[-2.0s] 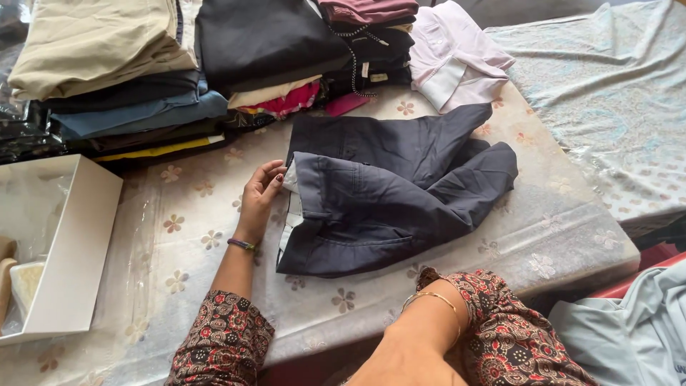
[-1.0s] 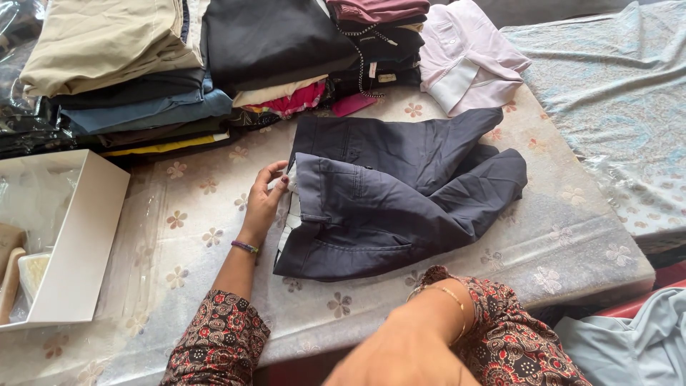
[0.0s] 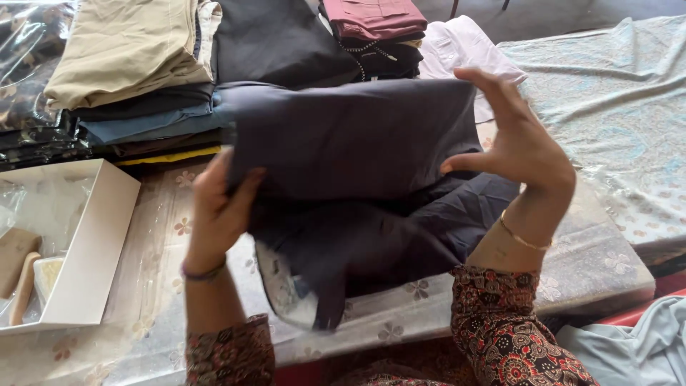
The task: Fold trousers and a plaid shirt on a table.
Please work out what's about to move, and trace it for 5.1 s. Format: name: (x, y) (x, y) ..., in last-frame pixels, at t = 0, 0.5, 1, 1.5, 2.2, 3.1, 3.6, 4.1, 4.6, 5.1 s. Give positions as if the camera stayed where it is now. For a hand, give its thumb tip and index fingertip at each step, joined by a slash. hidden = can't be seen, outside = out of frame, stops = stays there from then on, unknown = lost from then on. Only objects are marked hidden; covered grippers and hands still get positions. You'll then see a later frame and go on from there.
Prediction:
navy blue shorts: (364, 188) (334, 209) (325, 212) (327, 217) (329, 221) (339, 216) (340, 224) (304, 112) (346, 203) (356, 204)
left hand: (260, 169)/(260, 149) (219, 183)/(199, 167) (291, 289)/(279, 245) (282, 349)/(279, 321) (230, 340)/(233, 323) (204, 189)/(207, 180) (233, 212)/(223, 192) (175, 174)/(159, 147) (283, 261)/(278, 230) (365, 267)/(372, 224)
right hand: (443, 171)/(457, 74) (407, 141)/(426, 115) (450, 173)/(455, 145) (484, 235)/(488, 200) (495, 269)/(480, 232) (443, 134)/(439, 130) (396, 170)/(395, 143) (440, 100)/(446, 90) (431, 219)/(423, 193) (431, 172)/(439, 144)

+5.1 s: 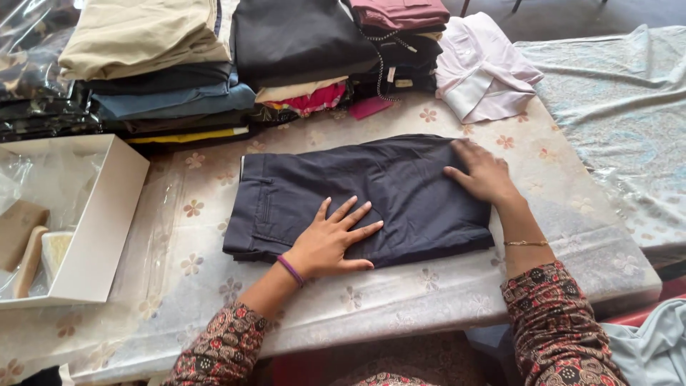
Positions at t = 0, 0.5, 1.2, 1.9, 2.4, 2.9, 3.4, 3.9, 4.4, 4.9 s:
navy blue shorts: (367, 202) (366, 196) (357, 187) (361, 205) (355, 205) (365, 203) (358, 191) stops
left hand: (374, 267)/(383, 223) (417, 202)/(424, 195) (258, 111)/(268, 101) (374, 175)/(381, 168) (405, 211)/(415, 198) (413, 218)/(421, 186) (410, 240)/(419, 189) (369, 169)/(384, 162) (373, 169)/(391, 164) (425, 226)/(433, 191)
right hand: (443, 173)/(452, 145) (484, 132)/(489, 119) (389, 187)/(386, 170) (407, 148)/(405, 152) (413, 141)/(410, 145) (443, 161)/(438, 122) (452, 147)/(471, 102) (467, 201)/(476, 192) (470, 231)/(475, 210) (496, 247)/(493, 236)

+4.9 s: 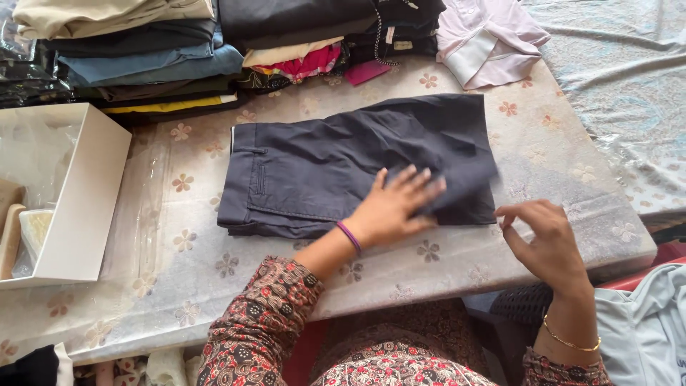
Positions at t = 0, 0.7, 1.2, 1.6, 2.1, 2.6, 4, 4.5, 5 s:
navy blue shorts: (360, 168) (362, 174) (319, 174) (301, 170) stops
left hand: (428, 206)/(435, 168) (255, 156)/(231, 151) (212, 173)/(168, 131) (287, 160)/(263, 128) (341, 192)/(317, 145) (343, 196)/(313, 145) unknown
right hand: (501, 226)/(498, 214) (453, 111)/(471, 86) (378, 93)/(380, 61) (368, 191)/(362, 158) (329, 163)/(325, 133) (323, 163)/(317, 134) (307, 175)/(301, 145) (303, 173)/(297, 142) (301, 172)/(294, 140)

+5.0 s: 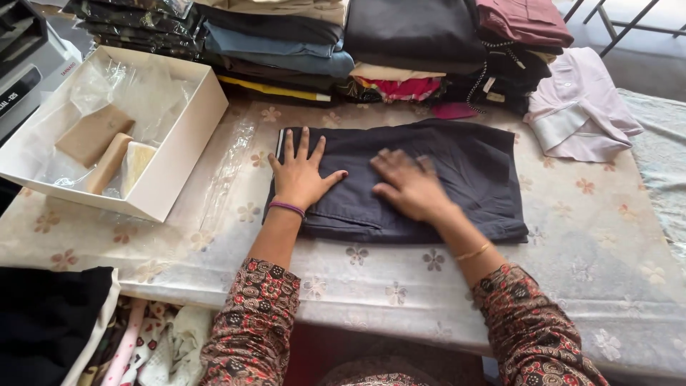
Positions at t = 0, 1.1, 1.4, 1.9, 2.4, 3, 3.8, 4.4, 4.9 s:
navy blue shorts: (397, 182) (400, 180) (405, 180) (412, 180) (409, 182) (408, 184) (477, 197) (465, 181) (450, 183)
left hand: (343, 174)/(321, 135) (295, 137)/(303, 141) (292, 129)/(303, 130) (287, 134)/(295, 136) (296, 138)/(303, 140) (297, 140)/(304, 142) (477, 152)/(474, 125) (457, 193)/(449, 161) (458, 243)/(463, 201)
right hand: (381, 188)/(381, 156) (384, 208)/(382, 176) (413, 218)/(400, 193) (511, 139)/(514, 144) (509, 138)/(520, 126) (395, 167)/(402, 139) (417, 237)/(410, 217) (456, 208)/(459, 185) (505, 168)/(515, 143)

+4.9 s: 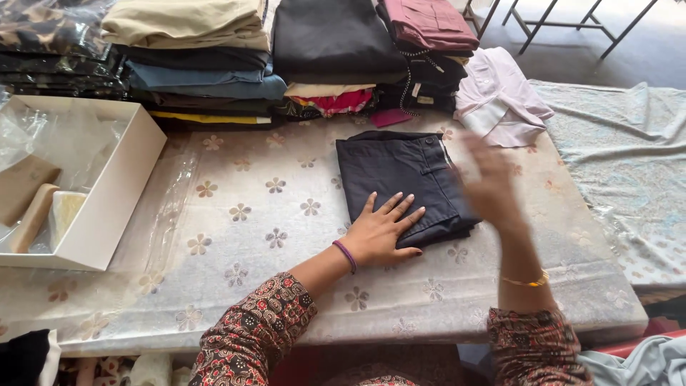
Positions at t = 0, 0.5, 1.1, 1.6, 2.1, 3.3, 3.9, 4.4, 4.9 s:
navy blue shorts: (405, 188) (405, 188) (405, 188) (405, 188) (418, 195) (354, 195) (353, 195) (372, 201) (372, 201)
left hand: (421, 249)/(420, 207) (426, 251)/(425, 207) (414, 235)/(420, 203) (376, 188)/(386, 163) (369, 227)/(399, 196) (311, 133)/(312, 129) (310, 110)/(307, 113) (404, 244)/(399, 208) (427, 281)/(441, 238)
right hand: (453, 170)/(458, 144) (404, 182)/(403, 152) (409, 181)/(409, 150) (411, 180)/(410, 150) (439, 170)/(437, 146) (357, 218)/(350, 180) (355, 238)/(345, 191) (375, 195)/(360, 170) (362, 153)/(363, 130)

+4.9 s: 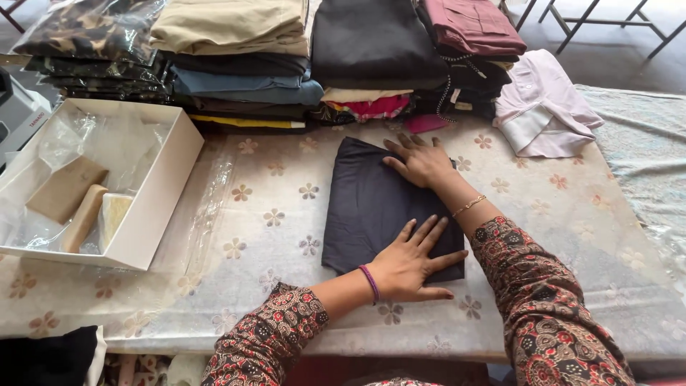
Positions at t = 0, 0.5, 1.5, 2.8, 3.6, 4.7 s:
left hand: (451, 296)/(466, 252) (447, 303)/(459, 256) (430, 250)/(434, 213) (397, 211)/(396, 179) (436, 289)/(459, 261) (437, 304)/(459, 302)
right hand: (385, 161)/(387, 138) (344, 189)/(332, 165) (418, 178)/(419, 154) (397, 186)/(401, 156) (414, 179)/(440, 146) (450, 233)/(442, 219)

